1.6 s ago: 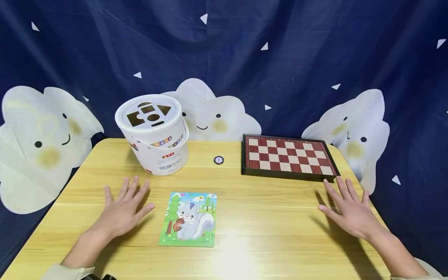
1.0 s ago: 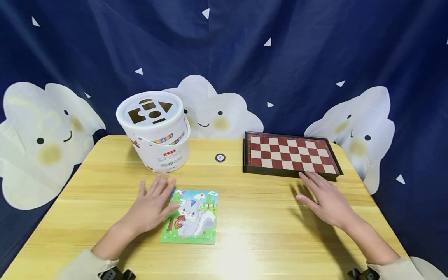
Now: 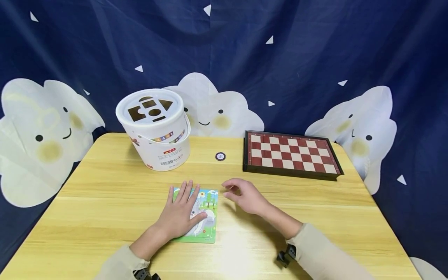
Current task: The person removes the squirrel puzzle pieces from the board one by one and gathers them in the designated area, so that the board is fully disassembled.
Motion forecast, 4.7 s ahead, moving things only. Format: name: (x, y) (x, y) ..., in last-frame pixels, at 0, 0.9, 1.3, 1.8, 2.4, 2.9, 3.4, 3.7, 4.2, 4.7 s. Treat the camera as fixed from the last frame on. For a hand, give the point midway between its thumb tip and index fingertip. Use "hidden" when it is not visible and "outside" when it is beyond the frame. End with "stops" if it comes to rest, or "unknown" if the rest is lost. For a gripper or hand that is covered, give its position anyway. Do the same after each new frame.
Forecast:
green and blue corner puzzle piece with orange spot: (208, 200) (207, 199) (207, 199) (207, 198) (207, 197) (207, 198) (207, 197) (207, 196) (207, 196) (225, 190)
right hand: (222, 191) (211, 197) (211, 197) (211, 195) (210, 194) (210, 194) (210, 194) (210, 194) (211, 191) (228, 186)

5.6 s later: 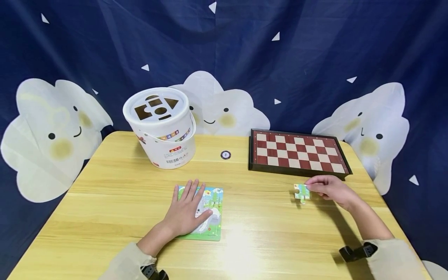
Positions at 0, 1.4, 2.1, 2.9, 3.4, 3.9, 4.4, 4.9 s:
green and blue corner puzzle piece with orange spot: (302, 191) (325, 196) stops
right hand: (305, 189) (329, 191) (292, 191) (227, 191) (208, 197) stops

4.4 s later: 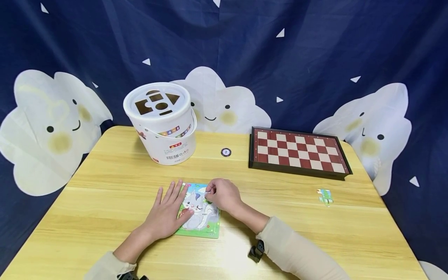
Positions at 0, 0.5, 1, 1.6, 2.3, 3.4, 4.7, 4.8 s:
blue sky puzzle piece with squirrel ear: (198, 193) (198, 192) (198, 192) (214, 184) (278, 181) (303, 191) stops
right hand: (205, 196) (206, 196) (204, 195) (221, 187) (286, 183) (313, 194) (257, 185) (248, 184)

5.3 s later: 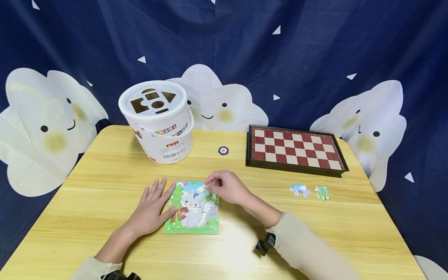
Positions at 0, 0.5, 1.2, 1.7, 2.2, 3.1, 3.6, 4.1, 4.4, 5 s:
green pine tree corner puzzle piece: (181, 192) (181, 192) (180, 192) (180, 191) (181, 191) (181, 192) (183, 190) (198, 184) (216, 180) (254, 177)
right hand: (204, 188) (187, 195) (186, 197) (185, 198) (185, 198) (186, 199) (188, 195) (203, 189) (220, 187) (258, 184)

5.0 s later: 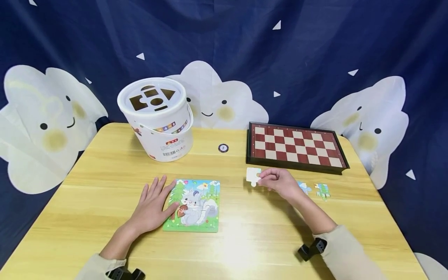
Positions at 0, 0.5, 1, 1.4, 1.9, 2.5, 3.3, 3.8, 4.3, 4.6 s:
green pine tree corner puzzle piece: (253, 175) (280, 177) (280, 182) stops
right hand: (258, 181) (284, 182) (285, 187) (284, 187) (265, 184) (229, 190) (210, 203) (211, 205) (212, 202) (211, 200)

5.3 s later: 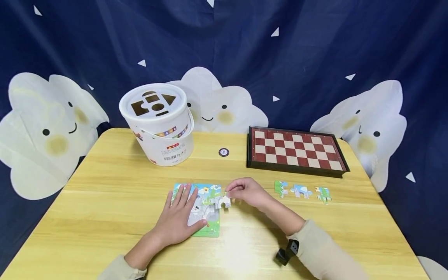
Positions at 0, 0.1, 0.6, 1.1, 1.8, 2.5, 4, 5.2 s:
puzzle piece with white squirrel tail: (222, 201) (226, 200) (267, 196) (304, 202) (329, 211) (329, 212) hidden (328, 212)
right hand: (226, 196) (230, 195) (272, 192) (309, 198) (334, 208) (335, 208) (274, 188) (209, 200)

